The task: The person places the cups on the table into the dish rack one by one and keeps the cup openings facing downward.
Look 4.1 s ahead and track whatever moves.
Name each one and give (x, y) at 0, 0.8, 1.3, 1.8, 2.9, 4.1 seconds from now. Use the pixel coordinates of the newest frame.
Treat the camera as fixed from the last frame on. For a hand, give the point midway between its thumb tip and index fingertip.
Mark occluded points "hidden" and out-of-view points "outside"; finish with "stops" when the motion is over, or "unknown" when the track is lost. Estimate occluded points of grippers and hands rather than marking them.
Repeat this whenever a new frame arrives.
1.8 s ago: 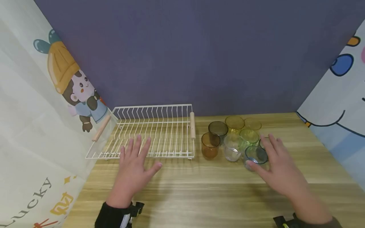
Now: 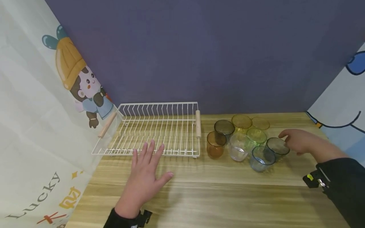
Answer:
smoky gray glass cup: (277, 149) (275, 148) (282, 146) (289, 144) (255, 159) (224, 169)
right hand: (287, 143) (279, 144) (290, 142) (303, 138) (266, 151) (234, 160)

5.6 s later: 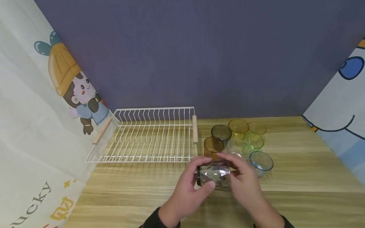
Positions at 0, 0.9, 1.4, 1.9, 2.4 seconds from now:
smoky gray glass cup: (214, 176) (180, 160) (152, 146) (141, 130) (132, 121)
left hand: (214, 173) (180, 156) (151, 142) (140, 124) (133, 118)
right hand: (224, 164) (218, 168) (215, 172) (219, 173) (228, 176)

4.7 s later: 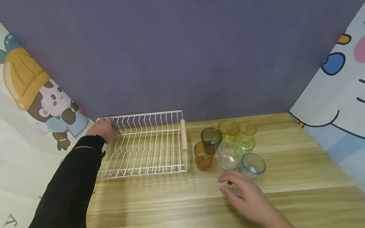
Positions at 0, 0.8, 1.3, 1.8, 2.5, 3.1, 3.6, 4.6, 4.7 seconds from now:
smoky gray glass cup: (115, 131) (106, 134) stops
left hand: (113, 128) (115, 117) (119, 121) (128, 145) (139, 175) (159, 181) (165, 185) (171, 189) (171, 190)
right hand: (221, 187) (222, 188) (226, 186) (226, 185) (238, 178) (251, 162) (252, 154) (253, 162) (252, 163)

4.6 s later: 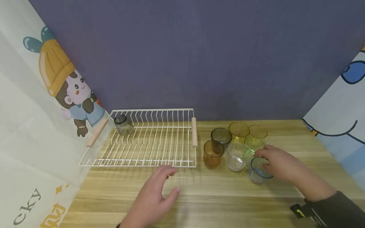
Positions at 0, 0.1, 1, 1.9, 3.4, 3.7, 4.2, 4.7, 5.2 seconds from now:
blue glass cup: (260, 170) (260, 171) (258, 173) (263, 175) (225, 174) (218, 172) (207, 171) (202, 171) (200, 174)
left hand: (180, 181) (180, 182) (181, 184) (181, 184) (192, 175) (196, 174) (201, 170) stops
right hand: (261, 165) (261, 165) (260, 166) (266, 167) (229, 163) (222, 161) (212, 161) (209, 162) (207, 166)

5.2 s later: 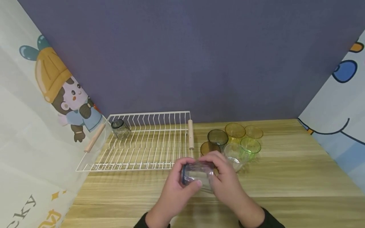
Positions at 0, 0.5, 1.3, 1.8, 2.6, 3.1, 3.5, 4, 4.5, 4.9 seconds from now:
blue glass cup: (198, 175) (198, 179) (179, 164) (158, 150) (138, 132) (136, 124) (138, 125) (141, 124) (143, 126) (144, 126)
left hand: (200, 173) (199, 175) (180, 160) (158, 144) (138, 126) (136, 120) (140, 124) (144, 124) stops
right hand: (205, 167) (206, 168) (209, 165) (211, 166) (211, 170) (210, 170) (210, 174) (209, 176) stops

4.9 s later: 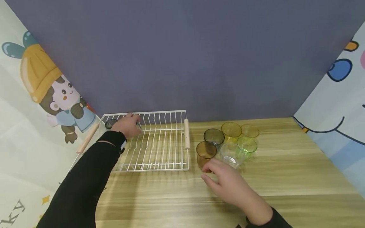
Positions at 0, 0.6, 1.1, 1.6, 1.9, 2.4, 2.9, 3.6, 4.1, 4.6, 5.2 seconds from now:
blue glass cup: (139, 126) (137, 126) (136, 126) (133, 126) stops
left hand: (140, 126) (136, 126) (134, 118) (147, 129) (154, 148) (163, 164) (167, 167) (181, 179) (192, 187) (194, 189) (195, 184)
right hand: (204, 177) (203, 178) (207, 173) (215, 165) (217, 162) (236, 153) (258, 132) (253, 126) (248, 126) (248, 129) (251, 129)

